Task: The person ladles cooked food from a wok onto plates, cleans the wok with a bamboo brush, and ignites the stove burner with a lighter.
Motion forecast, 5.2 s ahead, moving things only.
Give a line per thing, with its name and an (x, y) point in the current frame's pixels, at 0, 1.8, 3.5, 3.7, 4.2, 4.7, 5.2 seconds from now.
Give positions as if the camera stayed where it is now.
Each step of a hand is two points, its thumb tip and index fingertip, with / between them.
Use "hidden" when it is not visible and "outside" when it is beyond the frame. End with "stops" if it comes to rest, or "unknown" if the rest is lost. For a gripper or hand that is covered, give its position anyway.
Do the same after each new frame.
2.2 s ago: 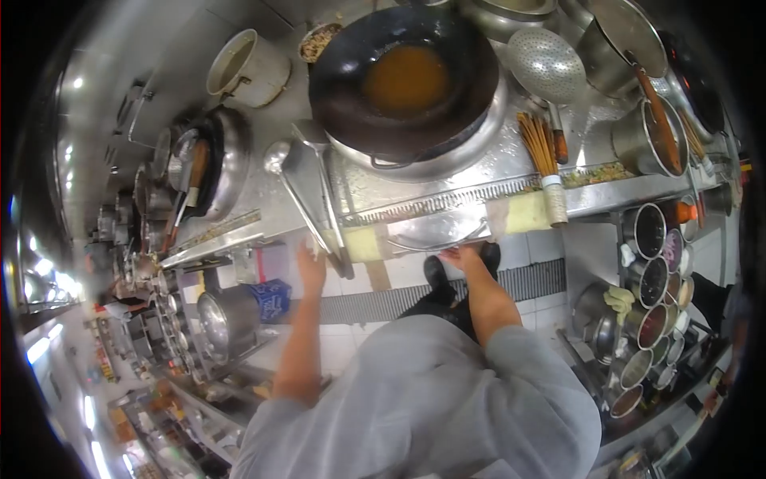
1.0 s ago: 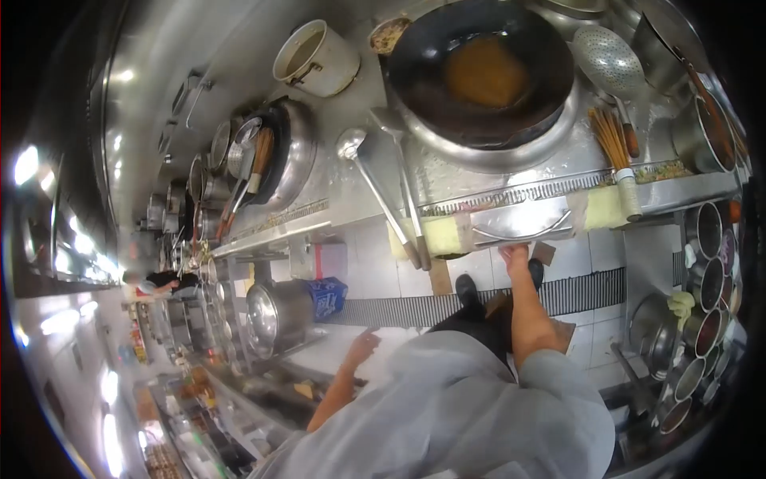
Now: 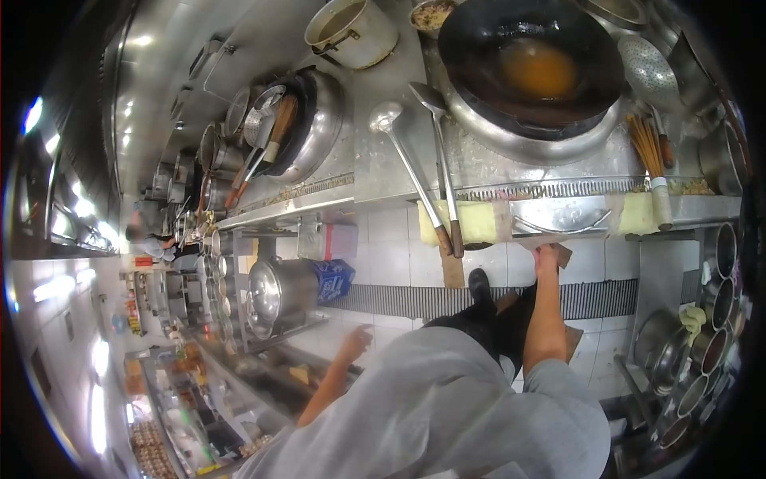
left hand: (369, 334)/(370, 324) (381, 342)/(381, 331) (382, 345)/(381, 334) (386, 345)/(385, 334) (384, 344)/(386, 332) (385, 346)/(384, 333) (384, 351)/(383, 340)

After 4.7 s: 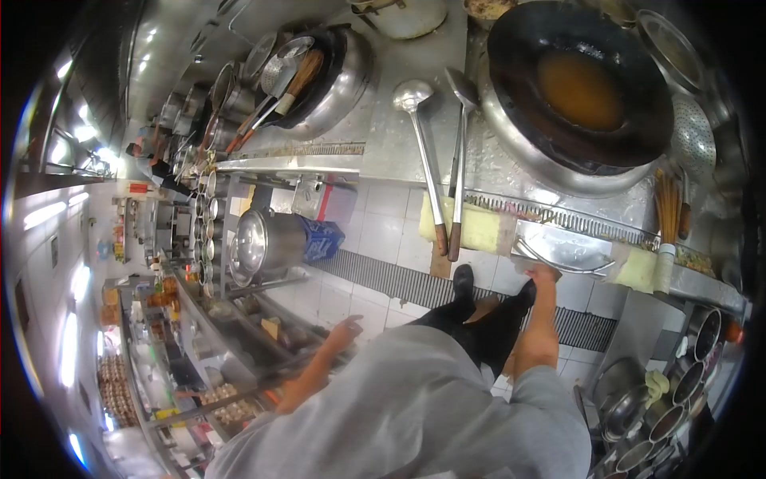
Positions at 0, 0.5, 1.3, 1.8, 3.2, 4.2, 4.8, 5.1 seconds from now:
grey cloth rag: (536, 266) (536, 266) (536, 266) (536, 266) (574, 284) (534, 273) (553, 273) (548, 268)
left hand: (359, 327)/(361, 314) (357, 331)/(358, 319) (355, 333)/(357, 322) (356, 312)/(359, 300) (355, 307)/(362, 295) (352, 315)/(360, 303) (359, 306)/(364, 296) (362, 304)/(367, 293)
right hand: (526, 262)/(537, 252) (531, 248)/(542, 245) (547, 261)/(546, 256) (561, 282)/(564, 276) (578, 276)/(581, 268) (527, 273)/(527, 275) (544, 260)/(542, 258) (551, 262)/(561, 262)

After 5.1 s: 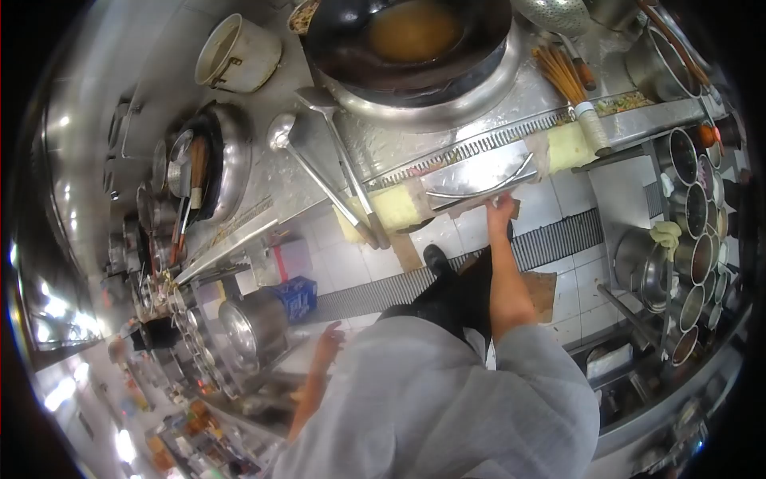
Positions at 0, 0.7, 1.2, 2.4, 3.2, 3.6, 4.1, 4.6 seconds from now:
grey cloth rag: (481, 201) (488, 219) (478, 229) (466, 221) (459, 221) (458, 223) (453, 223) (485, 198)
left hand: (341, 330)/(341, 318) (465, 219)/(463, 217) (462, 237)/(464, 242) (455, 221)/(453, 220) (453, 239)/(451, 236) (448, 243)/(447, 237) (436, 248)/(437, 240) (432, 270)/(438, 260)
right hand: (488, 194)/(498, 189) (515, 201)/(501, 197) (509, 221)/(511, 223) (484, 190)/(484, 184) (478, 197)/(470, 193) (480, 192)/(470, 185) (487, 210)/(480, 209) (599, 319)/(605, 316)

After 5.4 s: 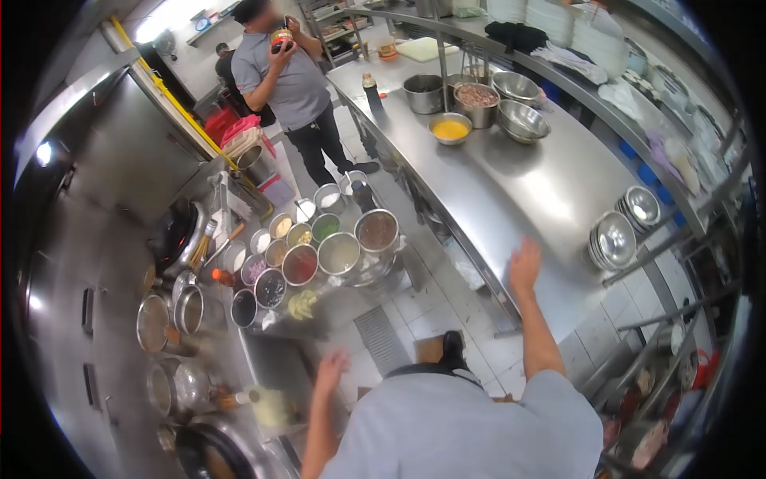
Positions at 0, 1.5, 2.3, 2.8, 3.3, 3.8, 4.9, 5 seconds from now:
long black-handled lighter: hidden hidden outside (390, 178) (239, 331) (193, 424) (188, 434) (189, 436)
left hand: (343, 353)/(342, 344) outside outside (387, 145)/(356, 136) (190, 315)/(199, 307) (154, 421)/(155, 412) (153, 435)/(150, 429) (155, 435)/(152, 429)
right hand: (515, 252)/(523, 235) (523, 187)/(531, 179) (526, 194)/(533, 184) (402, 202)/(390, 189) (269, 341)/(263, 339) (214, 421)/(212, 426) (210, 428)/(208, 434) (210, 431)/(209, 438)

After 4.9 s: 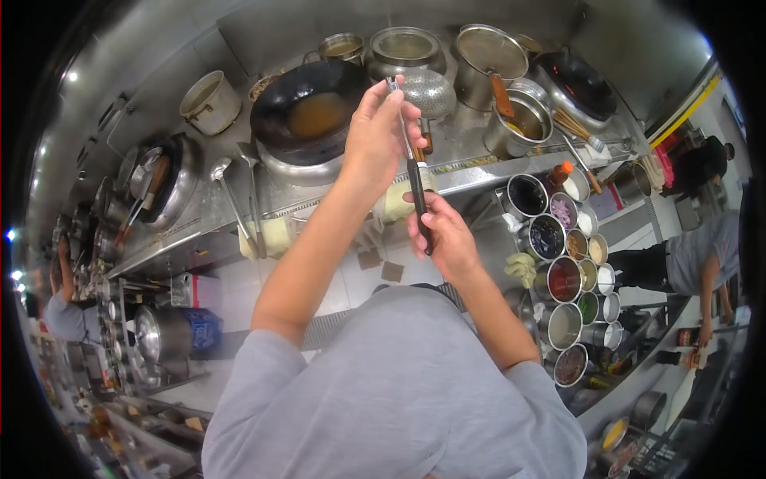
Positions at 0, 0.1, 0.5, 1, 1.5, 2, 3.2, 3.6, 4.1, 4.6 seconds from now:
black wok: (309, 111) (309, 111) (309, 111) (309, 111) (309, 111) (309, 111) (297, 97) (308, 63) (272, 94) (226, 101)
long black-handled lighter: (412, 168) (409, 171) (410, 176) (412, 181) (402, 186) (380, 182) (422, 131) (436, 151) (415, 130) (338, 86)
left hand: (398, 91)/(402, 80) (399, 95)/(403, 83) (402, 106)/(407, 90) (403, 112)/(409, 96) (386, 117)/(392, 104) (285, 152)/(288, 146) (249, 92)/(256, 100) (278, 47)/(280, 60) (225, 108)/(230, 118) (186, 148)/(195, 155)
right hand: (427, 213)/(410, 196) (423, 214)/(404, 200) (420, 219)/(407, 212) (423, 222)/(411, 216) (421, 219)/(400, 212) (389, 197)/(382, 199) (425, 143)/(419, 144) (439, 159)/(430, 163) (420, 138)/(415, 140) (345, 81)/(348, 81)

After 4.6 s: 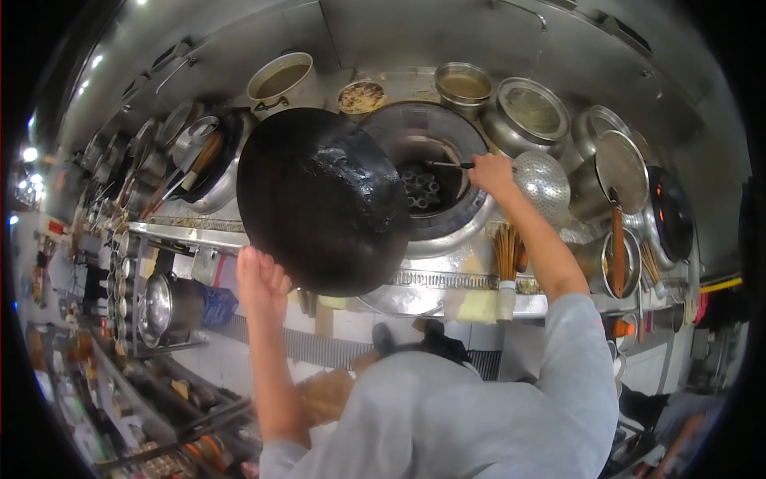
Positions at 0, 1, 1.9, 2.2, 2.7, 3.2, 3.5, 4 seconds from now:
black wok: (323, 201) (388, 175) (421, 149) stops
long black-handled lighter: (464, 165) (550, 220) (538, 472) outside hidden hidden hidden hidden
left hand: (247, 244)/(260, 261) (321, 221)/(332, 233) (550, 473)/(552, 465) outside unknown
right hand: (476, 166)/(477, 162) (550, 246)/(551, 239) outside/(534, 474) outside outside stops

